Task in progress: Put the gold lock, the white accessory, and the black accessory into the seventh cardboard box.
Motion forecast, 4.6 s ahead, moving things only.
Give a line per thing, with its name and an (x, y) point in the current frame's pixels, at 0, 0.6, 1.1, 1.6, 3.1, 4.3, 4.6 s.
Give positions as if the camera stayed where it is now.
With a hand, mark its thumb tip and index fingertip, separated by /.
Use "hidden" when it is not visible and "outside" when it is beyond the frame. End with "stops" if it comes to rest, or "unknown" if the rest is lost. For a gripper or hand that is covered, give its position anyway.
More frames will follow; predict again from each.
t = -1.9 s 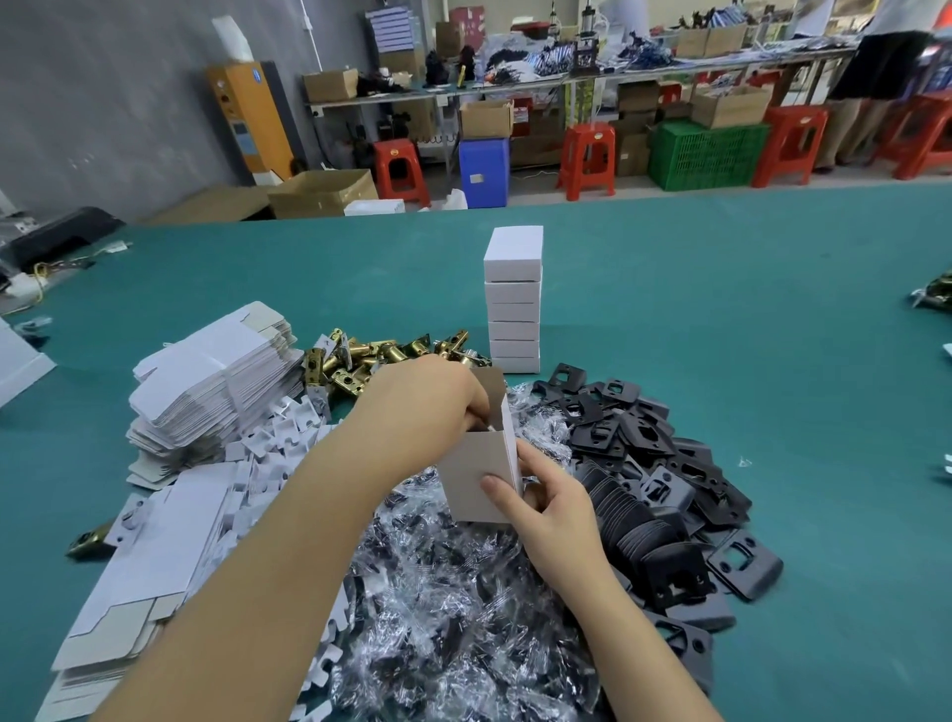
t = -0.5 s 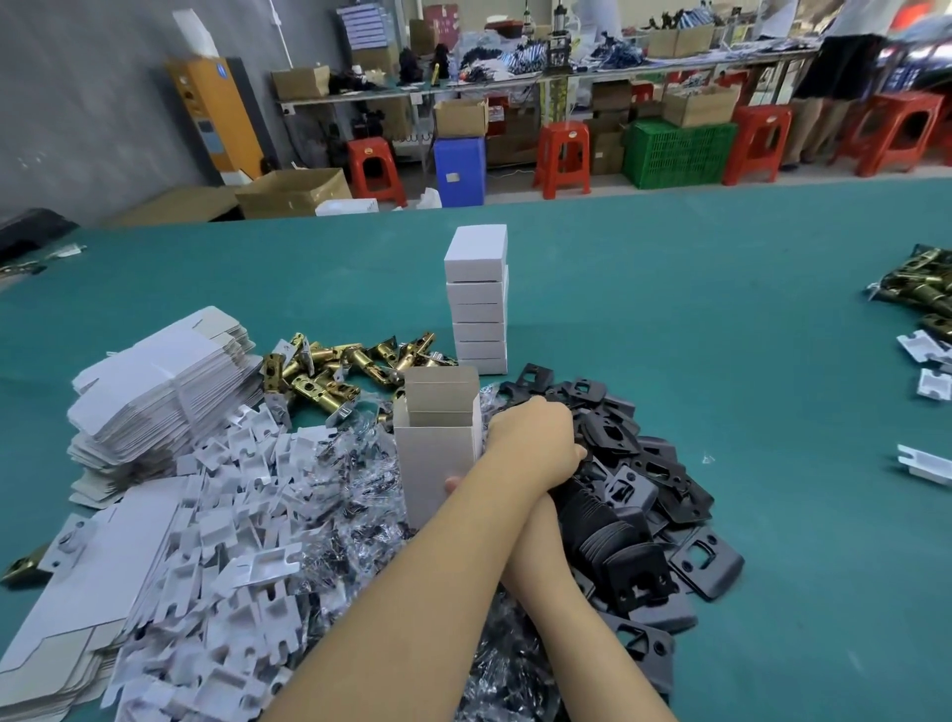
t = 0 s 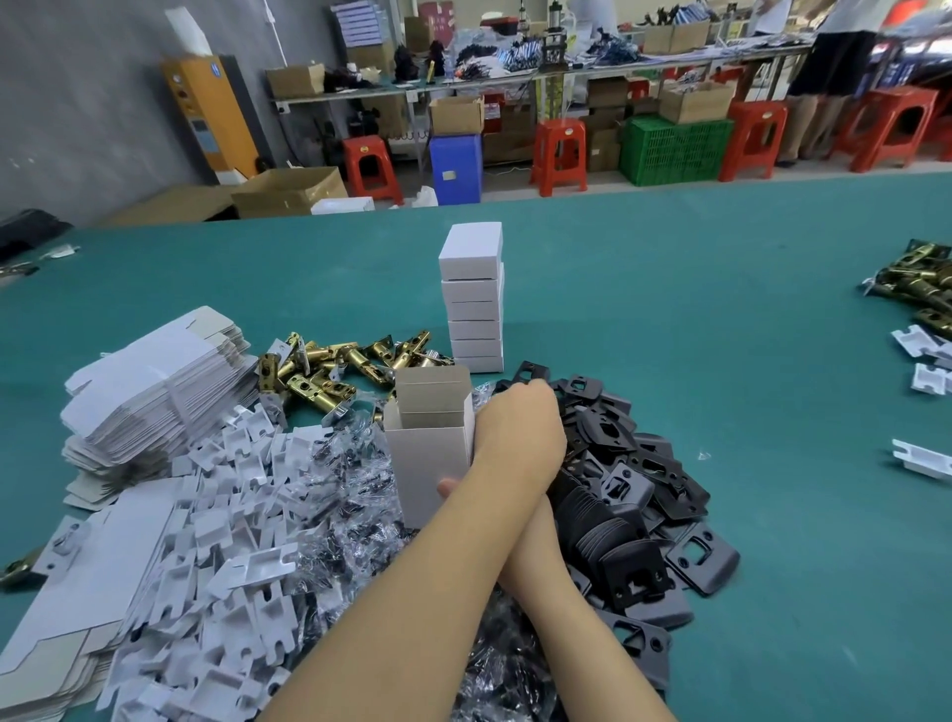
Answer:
small white cardboard box: hidden (440, 496) (430, 465) (433, 468) (438, 481) (446, 455) (445, 457)
black plastic plate: hidden (515, 334) (394, 399) (428, 414) hidden hidden hidden
left hand: (537, 409)/(540, 413) (489, 361)/(511, 324) (366, 402)/(383, 383) (408, 401)/(428, 403) (451, 431)/(462, 441) (335, 453)/(335, 461) (333, 419)/(337, 422)

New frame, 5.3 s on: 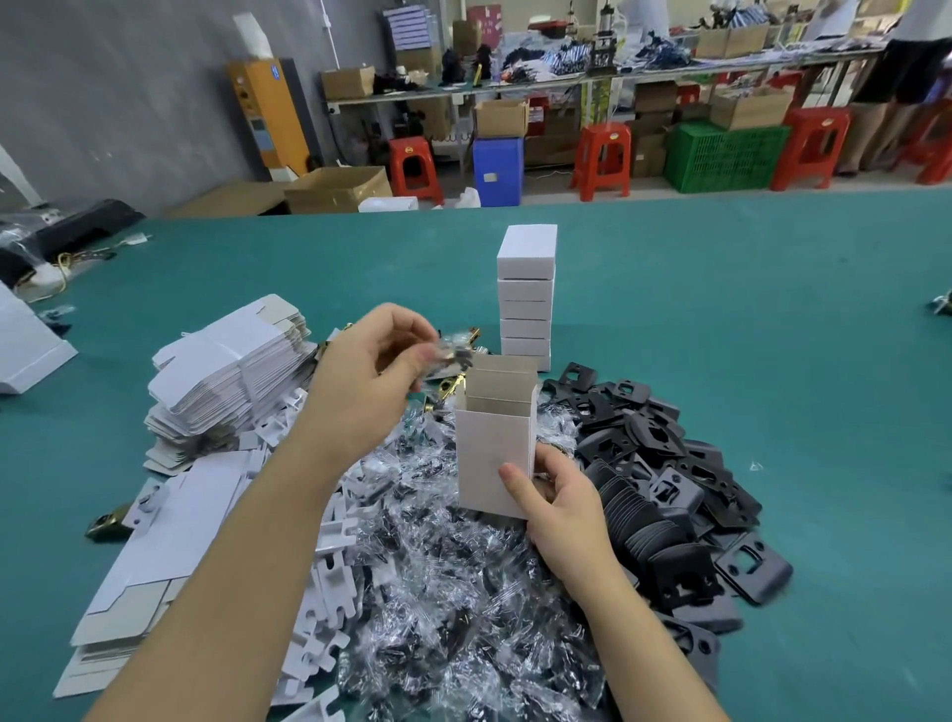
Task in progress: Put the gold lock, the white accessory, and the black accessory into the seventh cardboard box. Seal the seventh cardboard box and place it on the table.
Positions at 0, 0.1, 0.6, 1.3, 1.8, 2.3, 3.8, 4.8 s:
small white cardboard box: (495, 450) (495, 449) (496, 452) (493, 455) (492, 455) (497, 458) (494, 467) (488, 471)
small clear bag of screws: (451, 354) (475, 368) (504, 401) (510, 409) (498, 409) (515, 414) hidden hidden
left hand: (428, 352)/(434, 348) (451, 361)/(466, 354) (483, 381)/(500, 386) (500, 385)/(523, 384) (478, 384)/(503, 388) (487, 398)/(512, 400) (466, 414)/(485, 407) (481, 442)/(494, 412)
right hand: (503, 465)/(509, 443) (501, 465)/(508, 445) (501, 463)/(506, 447) (498, 464)/(502, 452) (497, 465)/(500, 453) (499, 465)/(533, 406) (516, 469)/(515, 418) (515, 477)/(511, 425)

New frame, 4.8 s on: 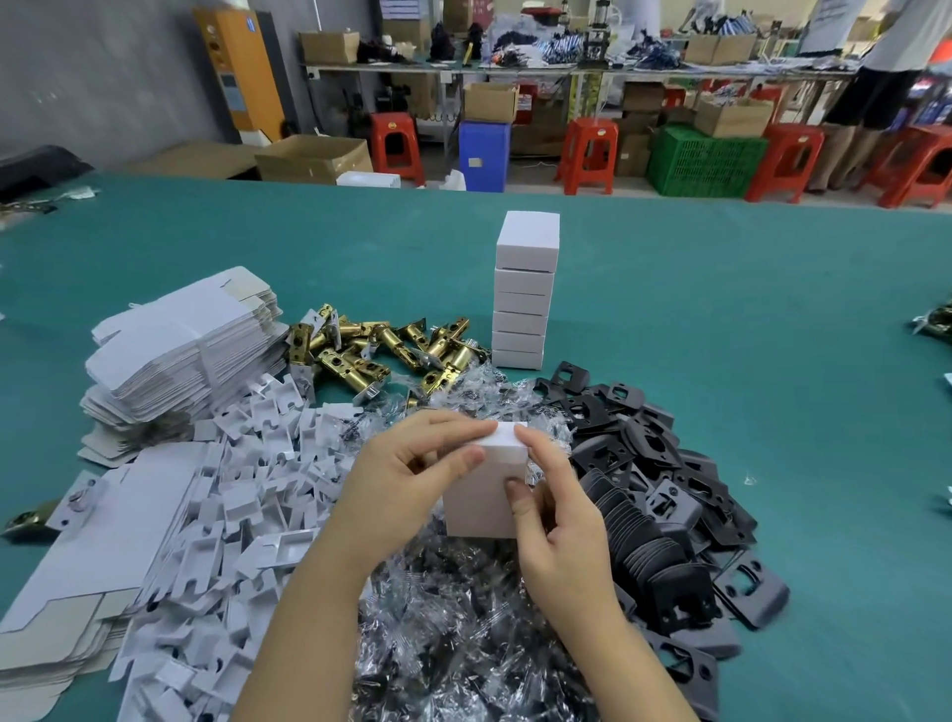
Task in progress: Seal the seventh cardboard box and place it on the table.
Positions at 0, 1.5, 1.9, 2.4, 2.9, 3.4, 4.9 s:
small white cardboard box: (485, 482) (486, 482) (487, 482) (488, 479) (491, 480) (492, 481) (604, 344)
left hand: (480, 450)/(495, 417) (474, 433)/(490, 406) (481, 429)/(491, 413) (460, 427)/(480, 398) (456, 440)/(484, 418) (468, 463)/(486, 423) (463, 459)/(450, 401)
right hand: (512, 488)/(513, 432) (512, 485)/(523, 416) (508, 485)/(526, 419) (516, 483)/(524, 425) (516, 481)/(531, 418) (520, 485)/(519, 442) (616, 338)/(616, 337)

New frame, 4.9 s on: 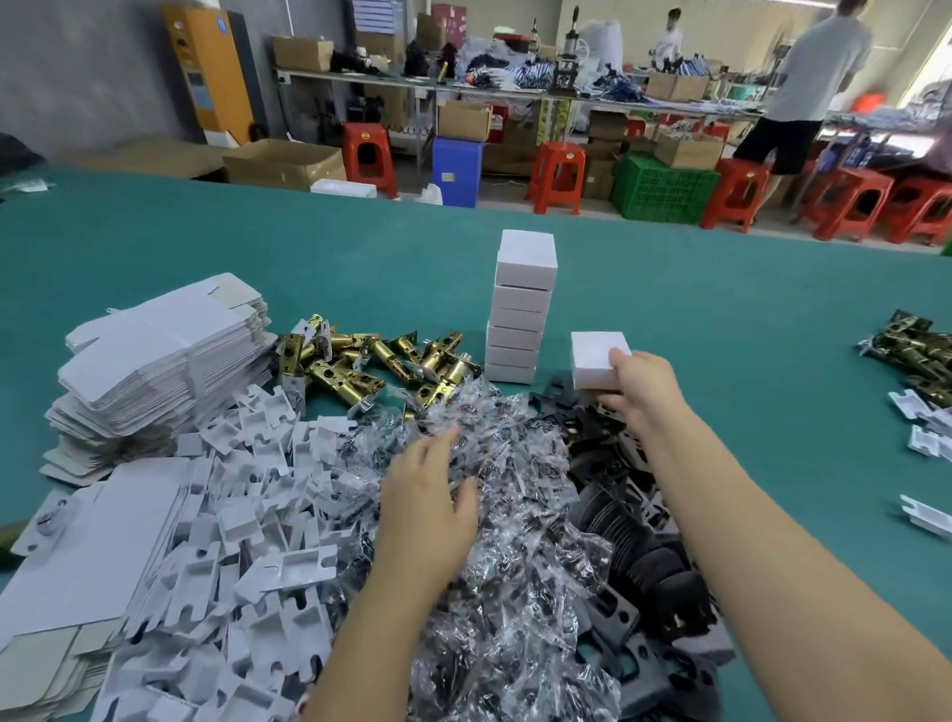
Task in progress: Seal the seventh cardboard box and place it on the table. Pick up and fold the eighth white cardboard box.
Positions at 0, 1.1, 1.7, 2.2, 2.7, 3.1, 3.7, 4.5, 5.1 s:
small white cardboard box: (598, 360) (564, 347) (558, 360) stops
left hand: (468, 472)/(454, 415) (474, 485)/(470, 432) (474, 485)/(472, 434) (473, 478)/(473, 434) (475, 397)/(486, 424) (377, 430)/(383, 442) (165, 487)/(189, 474) (142, 524)/(138, 523) (149, 512)/(138, 507)
right hand: (609, 355)/(607, 353) (546, 362)/(552, 342) (562, 370)/(567, 353) (586, 343)/(598, 324) (509, 512)/(506, 460) (496, 563)/(501, 509) stops

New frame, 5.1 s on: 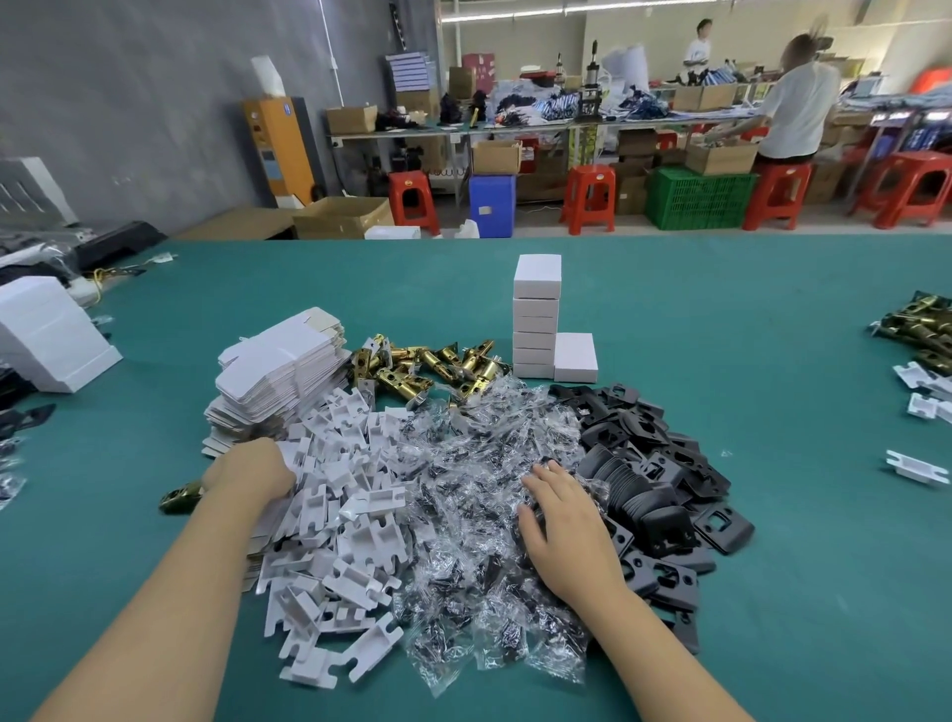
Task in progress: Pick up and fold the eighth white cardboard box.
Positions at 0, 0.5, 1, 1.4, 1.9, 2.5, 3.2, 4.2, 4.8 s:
white cardboard box blank: (272, 515) (272, 515) (272, 515) (265, 519) (281, 473) (539, 421) (558, 451) (558, 452) (573, 472)
left hand: (275, 474)/(268, 472) (280, 474)/(270, 468) (277, 463)/(277, 433) (281, 467)/(284, 466) (263, 411)/(289, 397) (496, 387)/(501, 366) (580, 448)/(536, 396) (591, 459)/(510, 382) (593, 460)/(556, 431)
right hand: (522, 499)/(525, 465) (522, 499)/(526, 465) (522, 499)/(525, 465) (522, 498)/(526, 464) (522, 492)/(524, 466) (586, 384)/(529, 394) (585, 425)/(536, 437) (593, 443)/(535, 450) (584, 450)/(540, 447)

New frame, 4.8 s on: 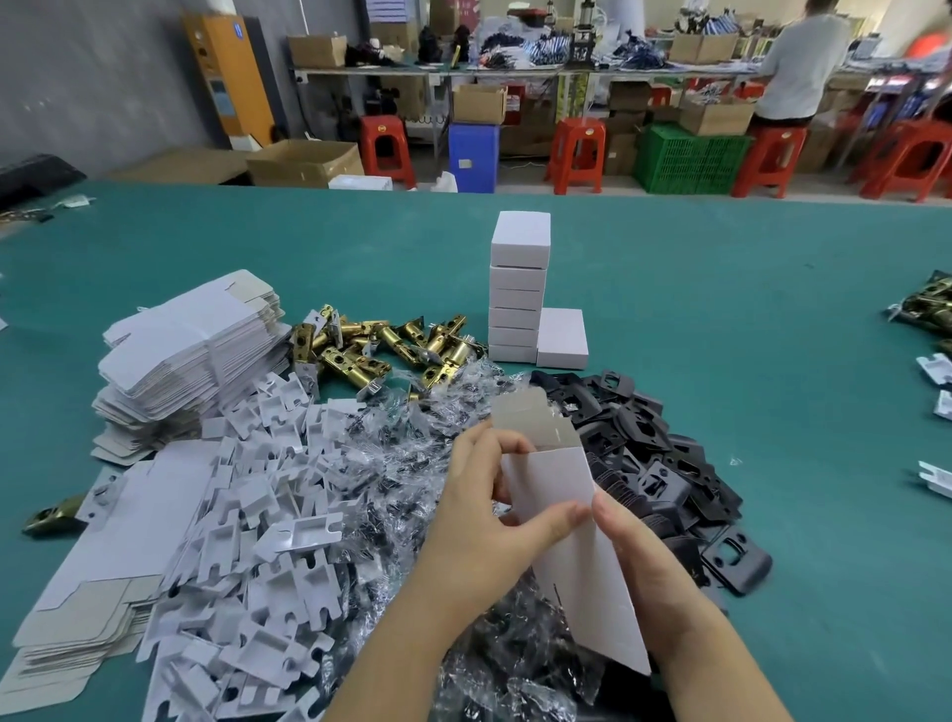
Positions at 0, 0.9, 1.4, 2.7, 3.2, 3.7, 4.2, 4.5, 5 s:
white cardboard box blank: (565, 529) (526, 509) (528, 521) (532, 559) (535, 560) (541, 559) (528, 564) (519, 582) (535, 586)
left hand: (592, 504)/(540, 454) (507, 464)/(484, 406) (500, 468)/(464, 398) (497, 481)/(504, 469) (503, 474)/(501, 458) (504, 477)/(482, 450) (493, 479)/(515, 462) (502, 463)/(501, 485) (522, 493)/(529, 482)
right hand: (581, 496)/(519, 474) (538, 493)/(534, 447) (553, 488)/(560, 419) (552, 491)/(543, 458) (561, 491)/(546, 462) (562, 491)/(573, 436) (549, 498)/(539, 464) (533, 514)/(524, 480) (547, 494)/(539, 476)

